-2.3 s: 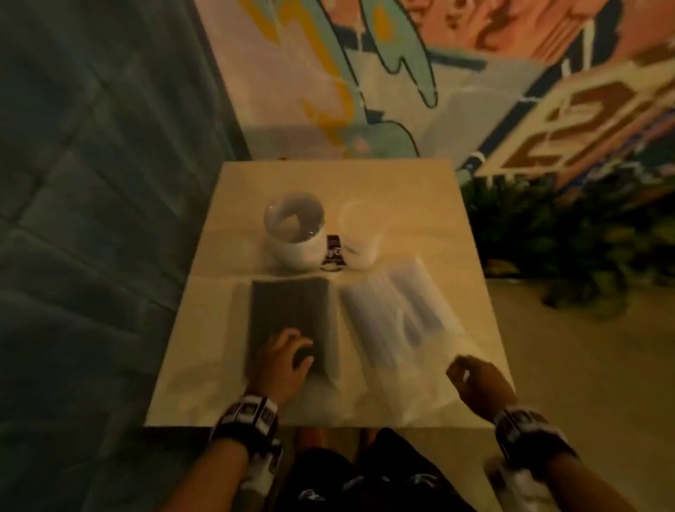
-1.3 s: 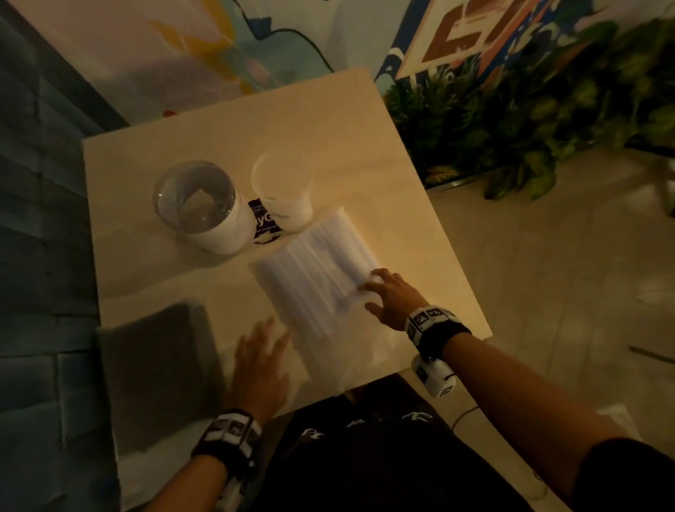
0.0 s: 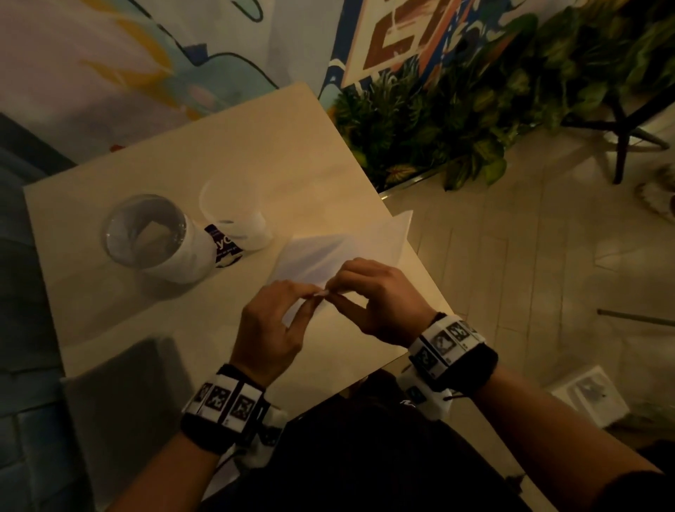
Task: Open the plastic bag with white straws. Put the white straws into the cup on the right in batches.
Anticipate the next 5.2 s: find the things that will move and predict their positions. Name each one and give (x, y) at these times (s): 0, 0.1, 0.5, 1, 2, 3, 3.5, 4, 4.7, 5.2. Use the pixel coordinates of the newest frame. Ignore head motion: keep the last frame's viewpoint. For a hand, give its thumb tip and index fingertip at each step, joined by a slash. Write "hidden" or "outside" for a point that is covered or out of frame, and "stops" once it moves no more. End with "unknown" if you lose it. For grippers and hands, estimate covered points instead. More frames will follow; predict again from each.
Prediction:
plastic bag of white straws: (335, 264) (335, 259) (329, 248) (306, 285) (317, 286) (313, 327) (292, 301) (295, 315) (301, 322) (304, 325)
left hand: (315, 297)/(319, 291) (314, 293)/(316, 286) (309, 278)/(308, 274) (231, 285)/(230, 286) (347, 351)/(346, 344) (297, 272)/(307, 280) (226, 280)/(228, 288) (289, 286)/(288, 288) (294, 333)/(283, 300) (289, 322)/(280, 311)
right hand: (328, 296)/(326, 291) (324, 296)/(321, 284) (321, 275)/(317, 270) (401, 245)/(398, 238) (341, 261)/(332, 278) (306, 307)/(307, 302) (355, 264)/(359, 259) (361, 297)/(365, 288) (338, 306)/(343, 297) unknown

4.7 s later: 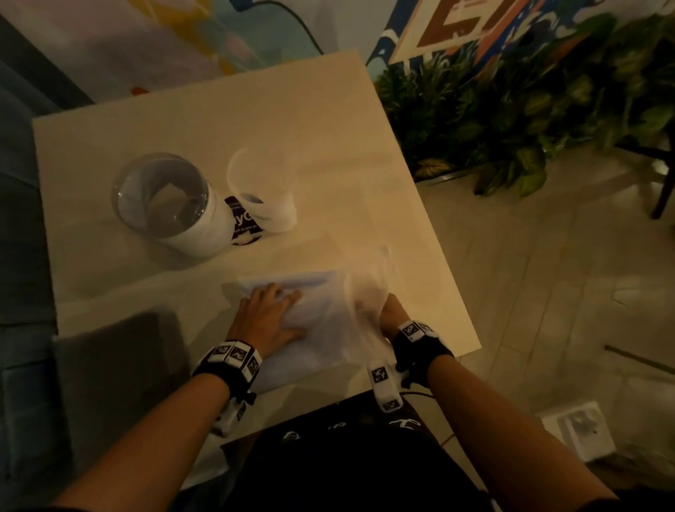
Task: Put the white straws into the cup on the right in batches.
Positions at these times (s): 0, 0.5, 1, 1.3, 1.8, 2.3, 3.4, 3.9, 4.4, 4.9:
plastic bag of white straws: (316, 322) (337, 316) (297, 316) (287, 311) (291, 311) (303, 316) (306, 315) (310, 315) stops
bunch of white straws: hidden hidden hidden hidden hidden hidden (364, 290) (376, 297) (394, 290) (421, 266)
left hand: (307, 332)/(299, 294) (304, 319)/(295, 304) (299, 322)/(290, 293) (299, 344)/(273, 300) (297, 344)/(276, 304) (294, 345)/(272, 305) (296, 349)/(281, 306) stops

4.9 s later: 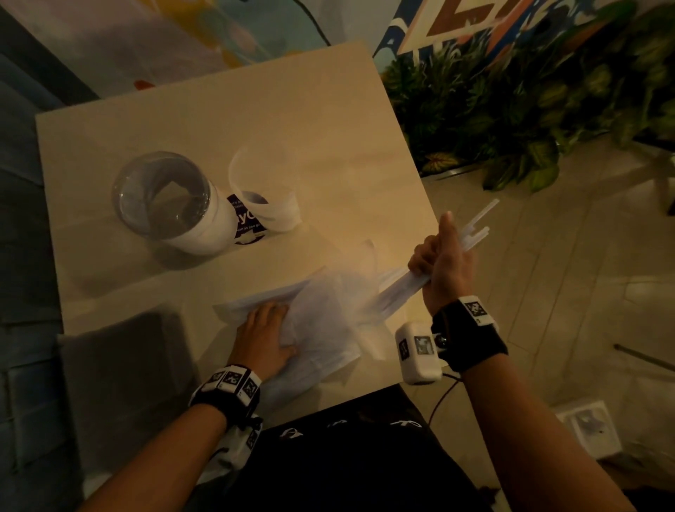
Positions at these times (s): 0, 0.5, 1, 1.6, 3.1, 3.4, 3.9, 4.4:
plastic bag of white straws: (314, 327) (269, 314) (269, 314) (269, 314) (269, 314) (269, 314) (322, 324) (319, 321)
translucent plastic cup: (265, 189) (265, 189) (265, 189) (264, 179) (321, 208) stops
bunch of white straws: (427, 269) (469, 221) (358, 254) (412, 206) (329, 191) stops
left hand: (297, 346)/(285, 307) (297, 294)/(301, 290) (310, 267)/(345, 275) (285, 203)/(282, 186) (328, 232)/(324, 234) (314, 261)/(310, 230) (319, 341)/(307, 289) (319, 339)/(307, 289)
right hand: (443, 214)/(445, 245) (477, 151)/(470, 208) (320, 209)/(326, 220) (376, 159)/(387, 200) (398, 263)/(398, 279) (390, 301)/(390, 321) (367, 293)/(366, 290) (364, 283)/(361, 289)

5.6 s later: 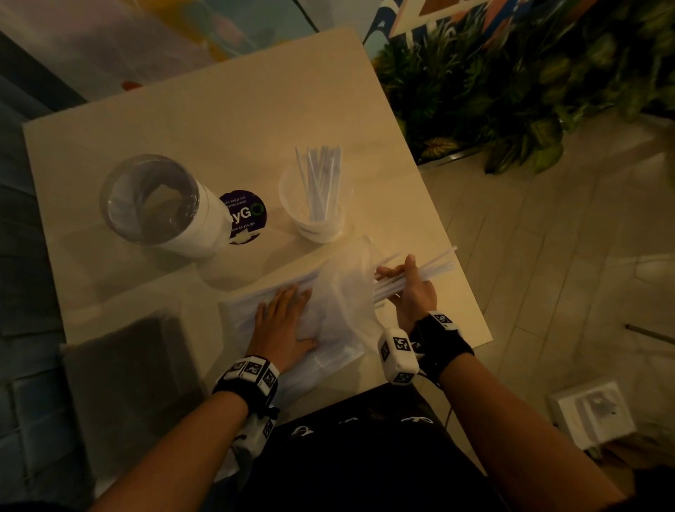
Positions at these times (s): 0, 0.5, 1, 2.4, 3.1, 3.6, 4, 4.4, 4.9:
plastic bag of white straws: (316, 322) (315, 321) (317, 320) (280, 348) stops
bunch of white straws: (401, 280) (410, 273) (445, 238) (388, 199) (134, 202) (196, 226) (332, 245) (394, 226) (336, 275)
left hand: (318, 338)/(305, 287) (318, 339)/(304, 288) (323, 340)/(306, 290) (369, 260)/(360, 254) (181, 185)/(206, 235) (288, 234)/(284, 275) (344, 302)/(337, 306) (272, 269)/(318, 291) (316, 295)/(322, 305)
right hand: (409, 257)/(392, 275) (417, 240)/(414, 270) (450, 196)/(449, 230) (346, 176)/(350, 219) (330, 248)/(308, 276) (311, 237)/(268, 273) (282, 256)/(283, 269) (375, 176)/(380, 228) (302, 239)/(316, 275)

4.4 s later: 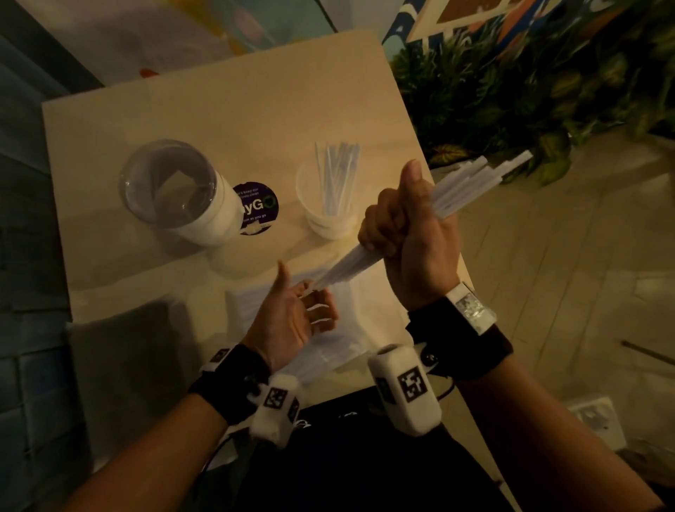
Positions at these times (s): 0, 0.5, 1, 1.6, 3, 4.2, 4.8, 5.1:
plastic bag of white straws: (327, 327) (327, 327) (327, 327) (327, 327) (320, 319) (324, 319) (317, 316) (317, 316)
bunch of white straws: (417, 220) (352, 267) (400, 117) hidden hidden hidden hidden hidden
bunch of white straws: hidden hidden hidden hidden (379, 282) (452, 230) (501, 200) (406, 225)
left hand: (288, 259)/(329, 283) (327, 288)/(334, 297) (315, 215)/(311, 203) (326, 212)/(322, 216) (318, 337)/(315, 283) (318, 331)/(314, 282) (335, 298)/(317, 263) (379, 298)/(374, 266)
right hand: (400, 170)/(402, 221) (326, 227)/(336, 264) (395, 62)/(384, 89) (347, 93)/(350, 103) (371, 262)/(373, 278) (461, 177)/(456, 212) (519, 138)/(497, 187) (401, 178)/(392, 218)

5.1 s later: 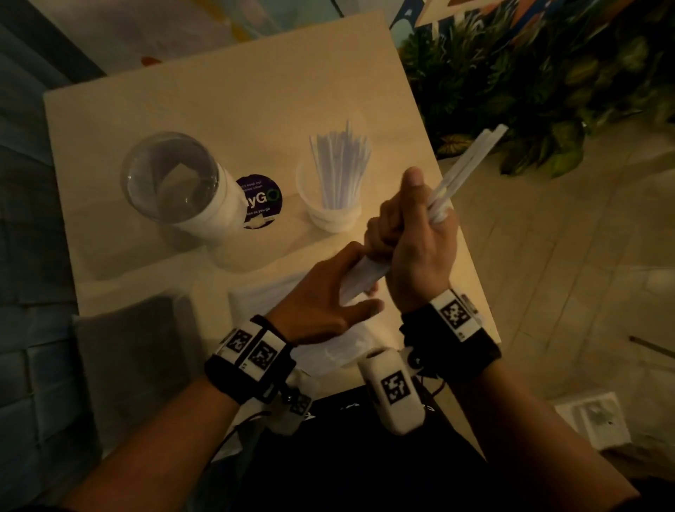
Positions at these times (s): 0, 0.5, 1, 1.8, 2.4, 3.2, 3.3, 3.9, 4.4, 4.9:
plastic bag of white straws: (316, 338) (316, 338) (316, 338) (316, 338) (316, 338) (316, 338) (316, 338) (316, 338) (316, 338) (329, 316)
bunch of white straws: (413, 224) (381, 229) (352, 266) (227, 190) (221, 186) (353, 196) (383, 154) hidden hidden hidden
left hand: (384, 297)/(379, 264) (371, 270)/(341, 295) (360, 292)/(343, 310) (277, 166)/(270, 217) (296, 179)/(262, 215) (302, 200)/(343, 198) (313, 190)/(329, 203) (338, 216)/(334, 215) (332, 216)/(330, 202) (323, 317)/(302, 274)
right hand: (409, 175)/(399, 217) (371, 182)/(368, 218) (422, 171)/(385, 203) (360, 211)/(337, 239) (333, 193)/(303, 214) (311, 181)/(319, 220) (345, 133)/(344, 166) (326, 114)/(337, 127) (405, 221)/(404, 237) (396, 304)/(399, 319)

